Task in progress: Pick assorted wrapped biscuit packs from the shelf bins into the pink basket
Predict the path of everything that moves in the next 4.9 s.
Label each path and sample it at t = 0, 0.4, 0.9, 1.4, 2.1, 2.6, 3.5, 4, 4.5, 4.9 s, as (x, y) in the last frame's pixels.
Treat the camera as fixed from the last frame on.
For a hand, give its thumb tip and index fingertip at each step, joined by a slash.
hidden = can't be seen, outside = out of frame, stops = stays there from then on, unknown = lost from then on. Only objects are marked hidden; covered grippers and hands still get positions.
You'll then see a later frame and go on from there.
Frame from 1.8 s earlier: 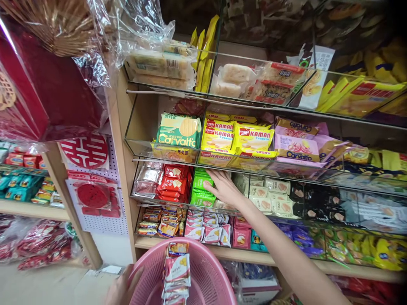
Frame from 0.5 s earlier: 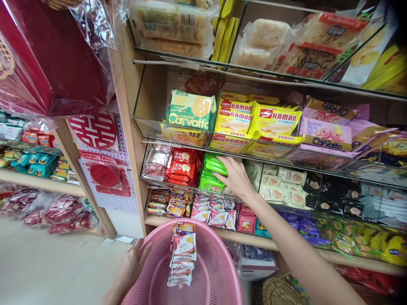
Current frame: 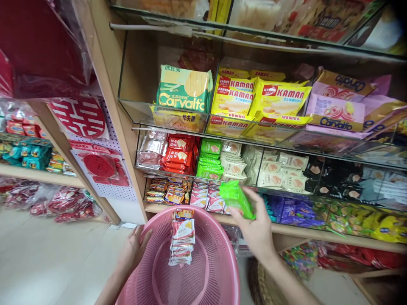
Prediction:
bunch of green biscuit packs: (237, 199) (205, 252) (199, 243) stops
left hand: (150, 231)/(148, 234) (151, 231)/(149, 232) (151, 230)/(149, 232) (158, 233)/(154, 219) (166, 228)/(176, 230) (165, 230)/(170, 228) (176, 240)/(164, 221) (169, 243)/(162, 225) unknown
right hand: (231, 207)/(242, 188) (205, 246)/(204, 252) (197, 239)/(199, 244) (200, 234)/(198, 242) (203, 230)/(200, 234) (204, 230)/(196, 236) (227, 200)/(224, 187) (208, 153)/(212, 147) (209, 151)/(212, 146) (209, 152)/(208, 142)

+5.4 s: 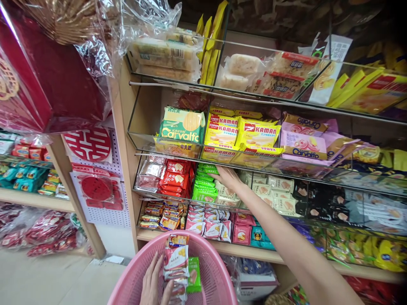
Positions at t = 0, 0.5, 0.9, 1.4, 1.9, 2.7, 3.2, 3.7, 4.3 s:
bunch of green biscuit packs: (208, 171) (213, 180) (230, 196) (204, 272) (198, 266) (194, 268) (195, 269) (196, 268) (194, 265)
right hand: (210, 174)/(207, 164) (220, 187)/(215, 172) (231, 207)/(236, 189) (204, 271)/(202, 268) (197, 260)/(198, 261) (199, 256)/(199, 254) (204, 293)/(197, 298) (195, 277)/(190, 283) (195, 264)/(185, 276)

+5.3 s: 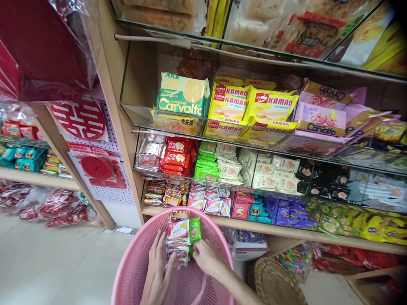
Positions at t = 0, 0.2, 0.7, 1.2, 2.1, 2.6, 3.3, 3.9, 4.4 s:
bunch of green biscuit packs: hidden hidden hidden hidden (204, 149) (204, 149) (208, 151) (205, 222) (195, 227)
right hand: (197, 252)/(193, 253) (199, 255)/(193, 255) (200, 264)/(193, 267) unknown

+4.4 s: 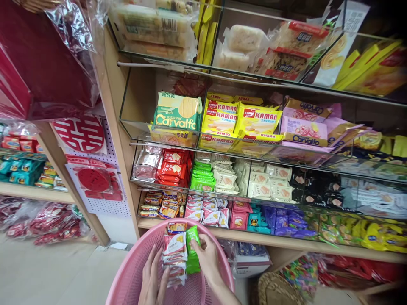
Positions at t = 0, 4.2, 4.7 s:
left hand: (164, 269)/(161, 250) (162, 270)/(160, 252) (148, 257)/(142, 239)
right hand: (193, 238)/(194, 240) (221, 166)/(223, 161) unknown

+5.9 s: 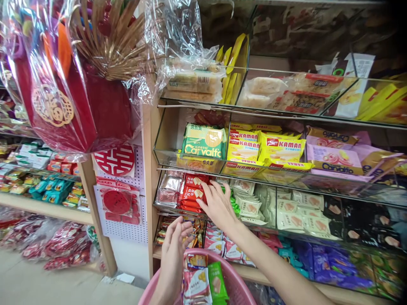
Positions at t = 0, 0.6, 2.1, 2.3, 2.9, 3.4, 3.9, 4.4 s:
red biscuit pack: (192, 194) (192, 194) (189, 219) (187, 224) (184, 234) stops
red biscuit pack: hidden hidden (195, 194) (195, 194) (195, 194) (195, 194) (190, 202) (189, 202)
left hand: (179, 224)/(181, 218) (181, 210)/(190, 213) (175, 208)/(193, 203) (172, 211)/(190, 205) (166, 219)/(185, 213) (166, 221)/(184, 214) (167, 224)/(185, 218) (168, 225)/(185, 218)
right hand: (199, 198)/(200, 182) (195, 198)/(197, 180) (194, 227)/(195, 206) (191, 232)/(193, 210) (204, 203)/(200, 198) (200, 208)/(198, 198) (193, 211)/(189, 198) (195, 207)/(189, 198)

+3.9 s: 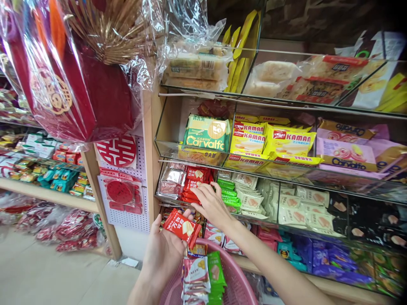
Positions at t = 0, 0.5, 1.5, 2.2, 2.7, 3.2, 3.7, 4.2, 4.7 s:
red biscuit pack: (182, 227) (183, 226) (190, 221) (191, 238) hidden hidden hidden hidden hidden
red biscuit pack: (191, 194) (190, 194) (198, 190) (186, 229) (186, 235) (182, 233) (185, 226) (182, 216) (177, 216)
left hand: (167, 215)/(185, 209) (168, 215)/(185, 209) (176, 207)/(192, 203) (179, 215)/(191, 212) (176, 220)/(184, 218) (173, 219)/(181, 217) (176, 212)/(184, 209) (173, 203)/(182, 200) (168, 204)/(176, 202)
right hand: (193, 203)/(190, 190) (195, 199)/(190, 190) (200, 196)/(198, 185) (193, 221)/(191, 217) (199, 183)/(196, 174) (196, 183)/(198, 173) (197, 185)/(201, 174) (197, 187)/(200, 177) (184, 188)/(184, 187)

